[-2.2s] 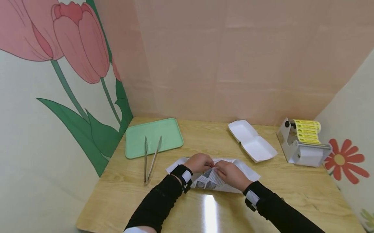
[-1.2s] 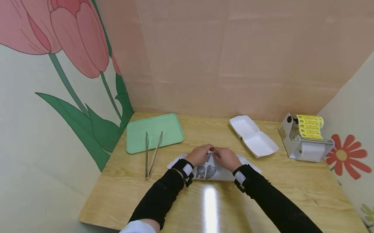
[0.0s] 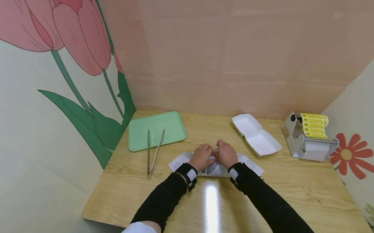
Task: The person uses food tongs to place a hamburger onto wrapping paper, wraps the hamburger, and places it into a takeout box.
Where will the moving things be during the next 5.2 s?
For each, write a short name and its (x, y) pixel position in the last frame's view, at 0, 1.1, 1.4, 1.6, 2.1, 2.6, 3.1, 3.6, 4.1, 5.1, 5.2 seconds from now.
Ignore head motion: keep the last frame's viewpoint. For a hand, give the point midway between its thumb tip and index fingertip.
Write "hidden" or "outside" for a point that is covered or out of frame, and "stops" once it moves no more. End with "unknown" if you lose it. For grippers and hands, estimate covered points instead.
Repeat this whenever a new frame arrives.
newsprint-patterned wrapping paper with hamburger inside: (214, 166) (214, 167) (213, 166) (214, 166) (218, 164) (214, 171) (214, 173) (215, 174) stops
left hand: (224, 157) (225, 157) (224, 156) (225, 156) (223, 155) (217, 158) (216, 161) (218, 161) (219, 162) (228, 163) (228, 164)
right hand: (226, 149) (226, 158) (225, 168) (227, 168) (229, 169) (232, 170) (232, 165) (233, 164) (233, 163) (234, 159) (235, 156)

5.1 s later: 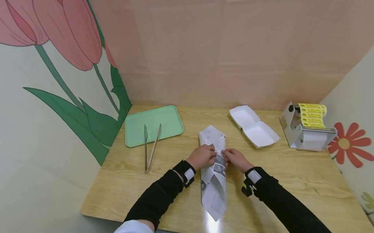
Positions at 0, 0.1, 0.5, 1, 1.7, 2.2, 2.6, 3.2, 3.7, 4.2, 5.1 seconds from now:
right hand: (232, 152) (232, 150) (231, 142) (232, 132) (225, 132) (228, 133) (227, 132) (231, 132) (233, 140) (233, 140) (223, 131)

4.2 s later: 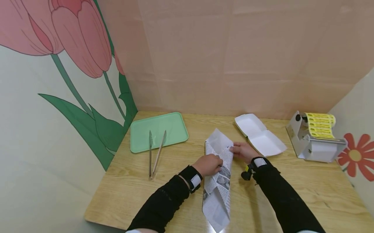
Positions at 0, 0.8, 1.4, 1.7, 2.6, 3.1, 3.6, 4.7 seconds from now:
left hand: (230, 168) (230, 169) (232, 168) (231, 168) (231, 164) (227, 159) (222, 159) (222, 157)
right hand: (238, 147) (228, 138) (216, 149) (218, 143) (234, 156) stops

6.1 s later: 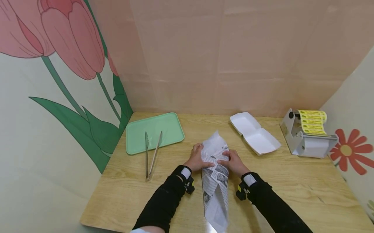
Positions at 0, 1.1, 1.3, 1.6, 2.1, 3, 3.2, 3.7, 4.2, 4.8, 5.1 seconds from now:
left hand: (218, 153) (218, 155) (218, 155) (218, 156) (218, 157) (221, 163) (221, 165) (221, 162) (224, 164) stops
right hand: (230, 157) (229, 160) (228, 160) (228, 159) (229, 159) (229, 162) (229, 162) (230, 163) (230, 165) stops

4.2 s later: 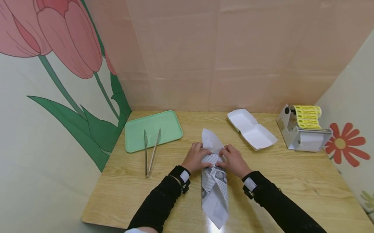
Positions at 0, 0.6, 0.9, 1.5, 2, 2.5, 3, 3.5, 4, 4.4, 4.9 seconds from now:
newsprint-patterned wrapping paper with hamburger inside: (214, 176) (216, 178) (216, 179) (217, 179) (216, 179) (217, 180) (216, 180) (216, 180) (215, 183) stops
left hand: (222, 160) (218, 158) (219, 161) (218, 161) (218, 162) (216, 150) (219, 151) (220, 152) (220, 152) (217, 152) (217, 160)
right hand: (228, 161) (227, 162) (228, 163) (228, 154) (232, 153) (233, 157) (230, 154) (226, 148) (226, 154) (227, 169) (227, 173)

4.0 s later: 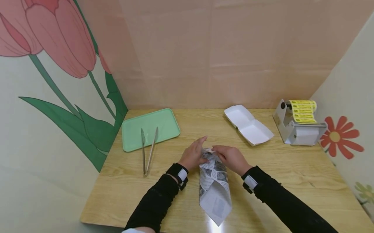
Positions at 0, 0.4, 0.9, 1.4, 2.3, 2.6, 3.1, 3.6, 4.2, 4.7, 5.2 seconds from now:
left hand: (218, 149) (215, 149) (215, 157) (216, 161) (224, 160) stops
right hand: (224, 151) (225, 165) (225, 170) (225, 170) (225, 165) (228, 159) (233, 150) (233, 149) (235, 153) (235, 153) (224, 166)

